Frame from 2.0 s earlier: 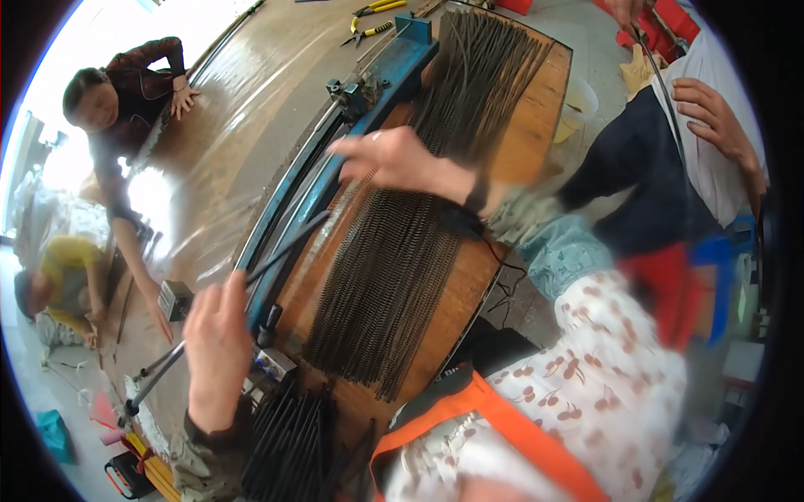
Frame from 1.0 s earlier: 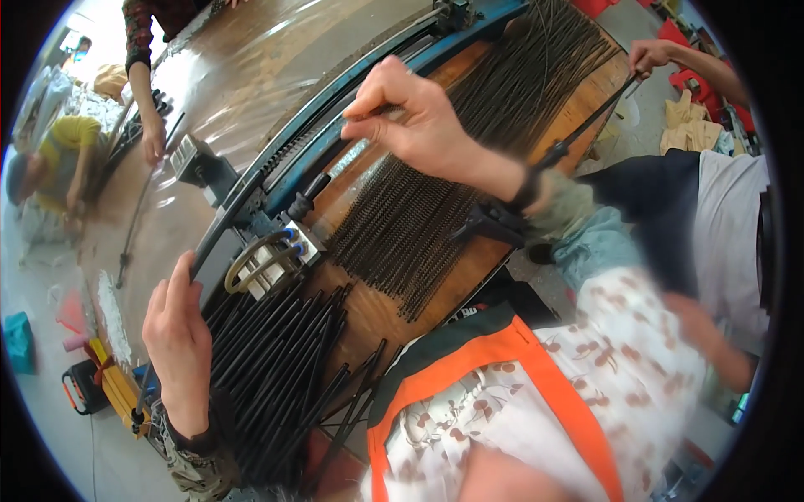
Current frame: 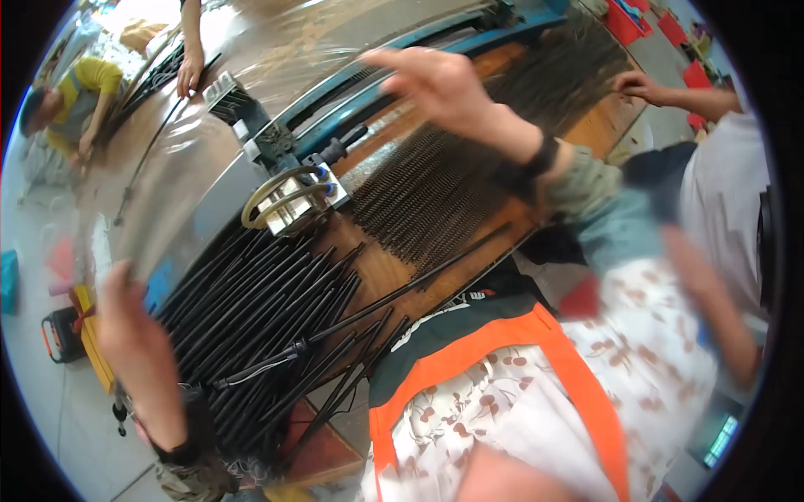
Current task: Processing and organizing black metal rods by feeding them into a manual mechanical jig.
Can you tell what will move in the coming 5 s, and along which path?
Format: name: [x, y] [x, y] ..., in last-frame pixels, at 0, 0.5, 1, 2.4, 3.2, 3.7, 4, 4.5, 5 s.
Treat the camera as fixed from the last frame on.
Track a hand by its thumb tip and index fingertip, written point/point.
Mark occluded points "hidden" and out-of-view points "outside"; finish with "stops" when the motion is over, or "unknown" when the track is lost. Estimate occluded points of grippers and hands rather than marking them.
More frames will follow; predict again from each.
black rod with collar: [123, 282] [143, 302] [152, 290] [207, 214] [143, 204] [142, 141] [142, 141] [142, 141] hidden
black rod with collar: [345, 323] [345, 323] [345, 323] [345, 323] [345, 323] [371, 291] [276, 267] [54, 318] [108, 311]
long coil spring: [339, 69] [232, 77] [317, 53] [333, 73] hidden hidden hidden hidden hidden
long coil spring: hidden hidden hidden hidden hidden [561, 175] [481, 84] [212, 54] [210, 155]
left hand: [122, 288]/[117, 266] [116, 319]/[107, 308] [128, 296]/[119, 284] [226, 162]/[220, 174] [173, 185]/[171, 179] [420, 278]/[420, 251] [297, 271]/[317, 225] [44, 350]/[28, 325] [90, 329]/[80, 313]
right hand: [384, 85]/[362, 60] [224, 148]/[221, 136] [328, 50]/[321, 47] [436, 96]/[425, 79] [501, 227]/[508, 202] [494, 227]/[495, 211] [541, 105]/[541, 89] [206, 109]/[205, 103] [209, 154]/[211, 146]

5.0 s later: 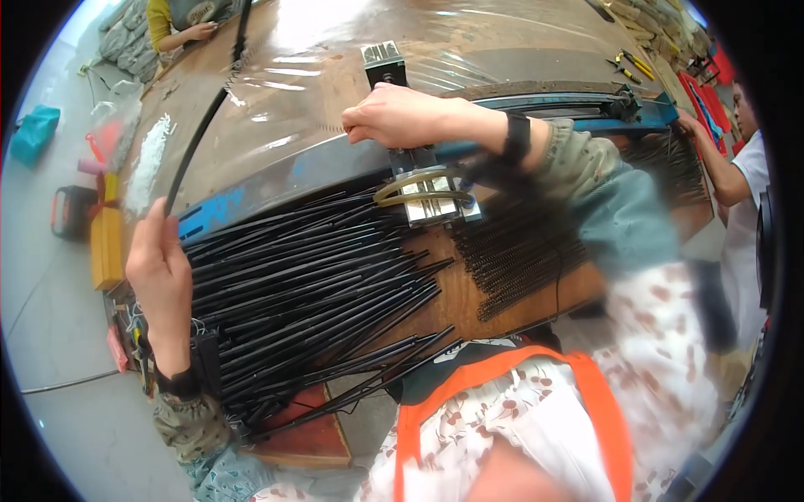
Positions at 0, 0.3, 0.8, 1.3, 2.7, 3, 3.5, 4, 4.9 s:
black rod with collar: [165, 220] [193, 209] [267, 172] [272, 167] [198, 152] hidden hidden hidden [505, 25]
black rod with collar: hidden hidden hidden hidden hidden [359, 390] [330, 395] [387, 379] [462, 141]
long coil spring: [352, 128] [451, 93] [494, 101] [503, 99] hidden hidden hidden hidden hidden
long coil spring: hidden hidden hidden hidden hidden hidden hidden [544, 279] [604, 195]
left hand: [163, 224]/[158, 203] [208, 209]/[205, 193] [344, 139]/[332, 143] [363, 136]/[353, 135] [244, 143]/[246, 131] [386, 375]/[380, 368] [398, 358]/[394, 353] [426, 355]/[425, 344] [458, 160]/[504, 139]
right hand: [352, 128]/[354, 122] [544, 87]/[536, 84] [588, 95]/[588, 91] [587, 96]/[586, 91] [520, 316]/[513, 307] [520, 308]/[503, 299] [505, 299]/[489, 292] [495, 311]/[496, 299] [587, 188]/[595, 164]

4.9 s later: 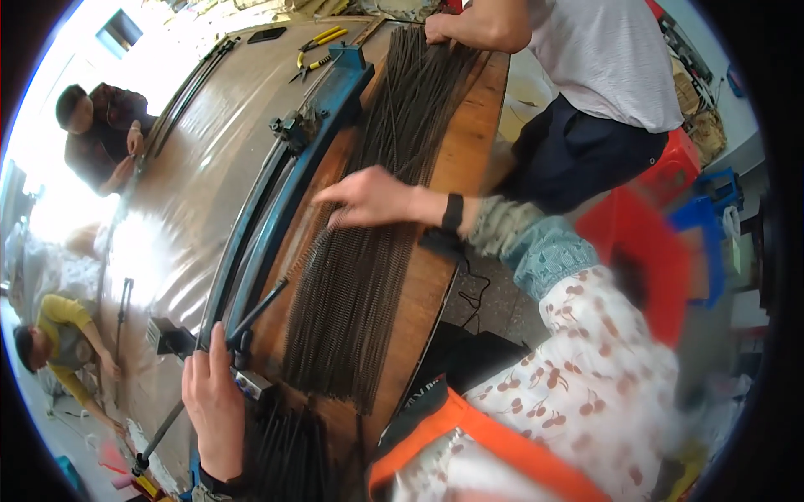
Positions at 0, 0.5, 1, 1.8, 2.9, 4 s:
black rod with collar: [201, 370] [202, 368] [188, 434] [211, 464] outside [186, 432]
long coil spring: [352, 203] [326, 223] [277, 266] [278, 290] [151, 345] [212, 263]
left hand: [217, 371]/[215, 332] [216, 363]/[213, 340] [192, 434]/[184, 412] [220, 455]/[210, 430] outside/[178, 499] [191, 381]/[193, 389]
right hand: [331, 222]/[312, 199] [299, 243]/[275, 213] [276, 282]/[260, 275] [284, 336]/[255, 319] [177, 373]/[174, 366] [270, 129]/[269, 126]

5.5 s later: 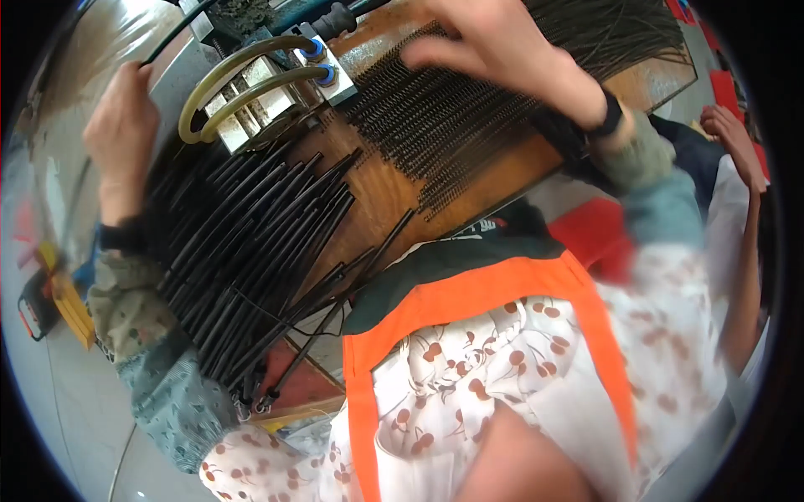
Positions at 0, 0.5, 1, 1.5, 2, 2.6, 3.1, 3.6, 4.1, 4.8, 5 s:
black rod with collar: [113, 113] [97, 70] [87, 25] hidden hidden hidden hidden hidden hidden hidden hidden
black rod with collar: [342, 305] [335, 314] [343, 313] [291, 267] outside [120, 48] [113, 116] [160, 111] hidden [50, 253] [70, 185]
long coil spring: hidden hidden [507, 142] [553, 67] outside outside outside outside outside outside outside
left hand: [140, 73]/[134, 79] [369, 297]/[353, 289] [384, 287]/[374, 267] [353, 248]/[354, 216] outside [150, 9]/outside [106, 119]/[122, 57] [121, 124]/[132, 78] unknown
right hand: [431, 52]/[428, 33] [473, 203]/[442, 204] [461, 179]/[454, 174] [447, 174]/[445, 147] outside outside outside outside outside outside unknown

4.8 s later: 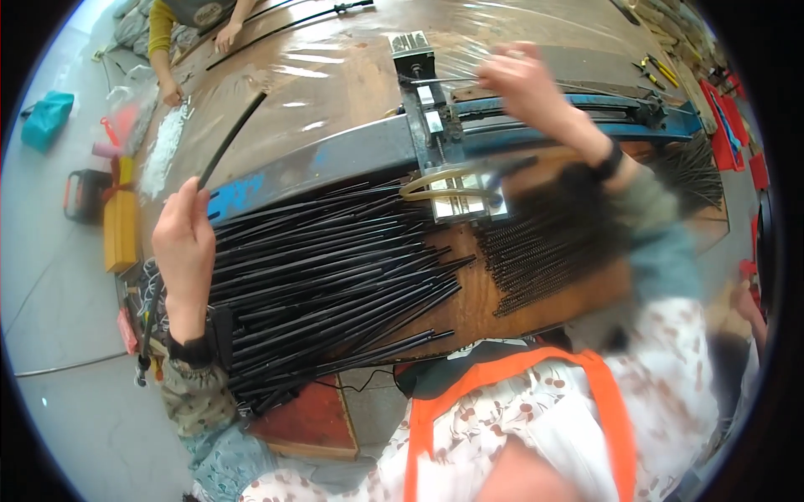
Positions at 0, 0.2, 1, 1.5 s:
black rod with collar: [195, 195] [249, 167] [302, 149] [331, 142]
long coil spring: [484, 80] [507, 84] [513, 97] [531, 103]
left hand: [199, 196]/[194, 180] [282, 155]/[284, 143] [383, 124]/[371, 130] [376, 128]/[363, 133]
right hand: [488, 84]/[482, 81] [607, 92]/[603, 87] [599, 111]/[590, 95] [541, 177]/[536, 157]

